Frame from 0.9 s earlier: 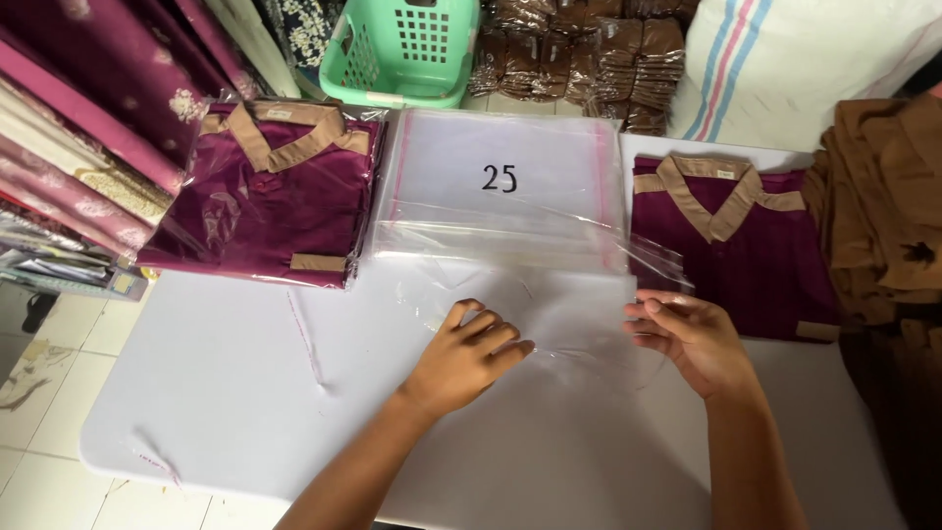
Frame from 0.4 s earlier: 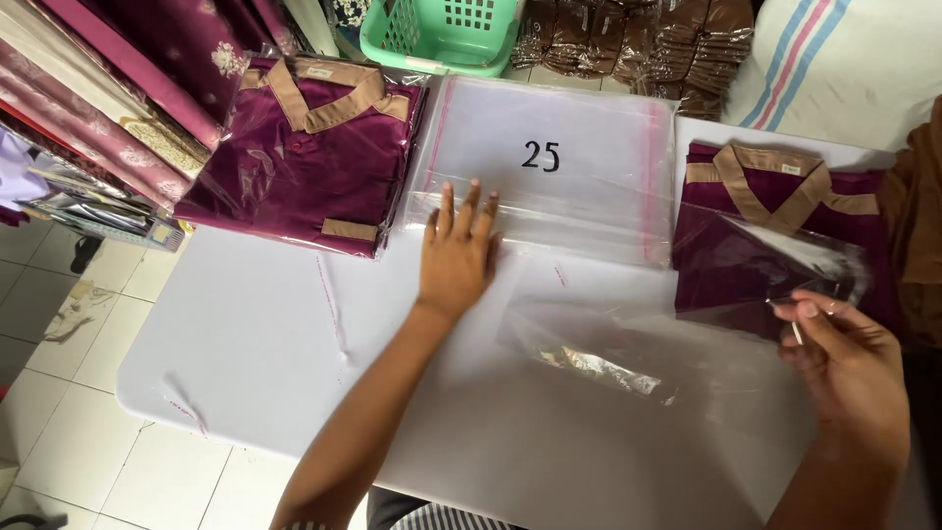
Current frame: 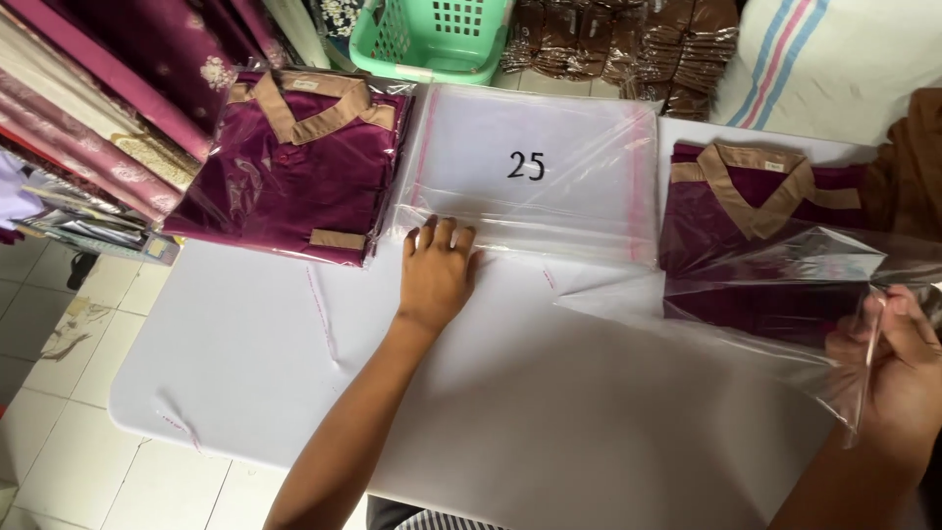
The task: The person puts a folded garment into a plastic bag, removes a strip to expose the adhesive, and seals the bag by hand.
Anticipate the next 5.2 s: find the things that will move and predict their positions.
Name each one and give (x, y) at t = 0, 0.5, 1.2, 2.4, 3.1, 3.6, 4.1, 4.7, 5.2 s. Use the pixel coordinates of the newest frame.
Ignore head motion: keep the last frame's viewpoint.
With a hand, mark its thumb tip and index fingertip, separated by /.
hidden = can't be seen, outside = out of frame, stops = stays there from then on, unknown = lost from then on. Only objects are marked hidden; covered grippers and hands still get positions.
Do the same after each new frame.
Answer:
clear plastic bag: (765, 309) (669, 335) (567, 308) (570, 257) (453, 267) (475, 271) (487, 261) (510, 243) (508, 235)
left hand: (477, 254)/(467, 231) (608, 376)/(612, 324) (487, 284)/(487, 284) (535, 306)/(491, 256) (506, 227)/(464, 188) (480, 210)/(483, 198) (457, 195)/(400, 179) (488, 175)/(419, 160) (489, 175)/(451, 144)
right hand: (889, 301)/(894, 293) (603, 355)/(613, 349) (628, 329)/(631, 320) (605, 334)/(619, 331) (562, 360)/(551, 332) (588, 349)/(577, 342) (605, 334)/(606, 325) (583, 321)/(608, 305) (572, 352)/(610, 319)

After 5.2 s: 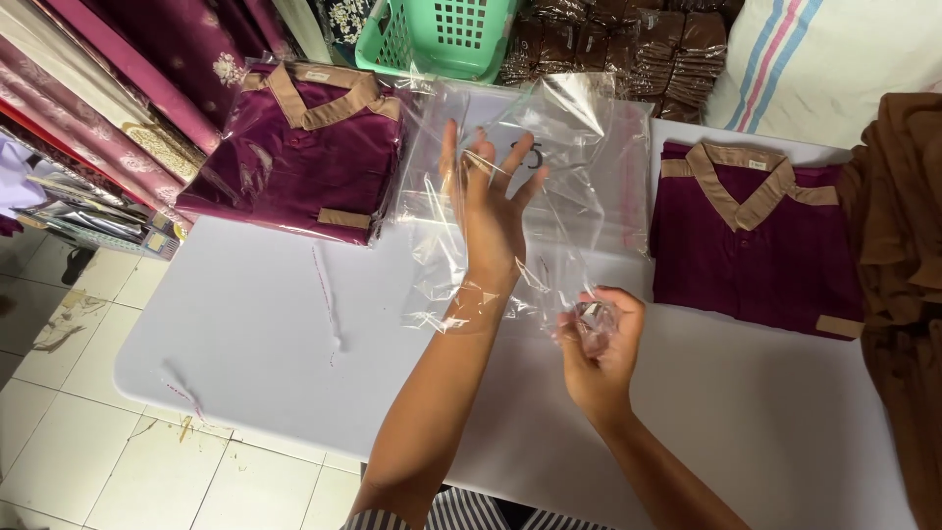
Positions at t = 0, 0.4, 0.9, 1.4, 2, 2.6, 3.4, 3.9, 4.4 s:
clear plastic bag: (503, 209) (495, 221) (502, 239) (491, 276) (497, 294) (467, 259) (412, 315) (413, 319) (377, 278)
thin pink adhesive cover strip: hidden hidden hidden hidden hidden (526, 273) (497, 322) (513, 313) (743, 341)
left hand: (487, 145)/(452, 122) (457, 150)/(423, 120) (544, 212)/(497, 163) (536, 348)/(531, 329) (523, 430)/(526, 405) (405, 321)/(389, 324) (381, 382)/(276, 384) (363, 356)/(336, 353) (352, 267)/(318, 284)
right hand: (562, 326)/(598, 293) (556, 354)/(590, 287) (578, 316)/(612, 280) (601, 309)/(597, 291) (606, 302)/(599, 303) (583, 334)/(580, 311) (478, 457)/(490, 435) (541, 253)/(540, 251) (879, 418)/(845, 383)

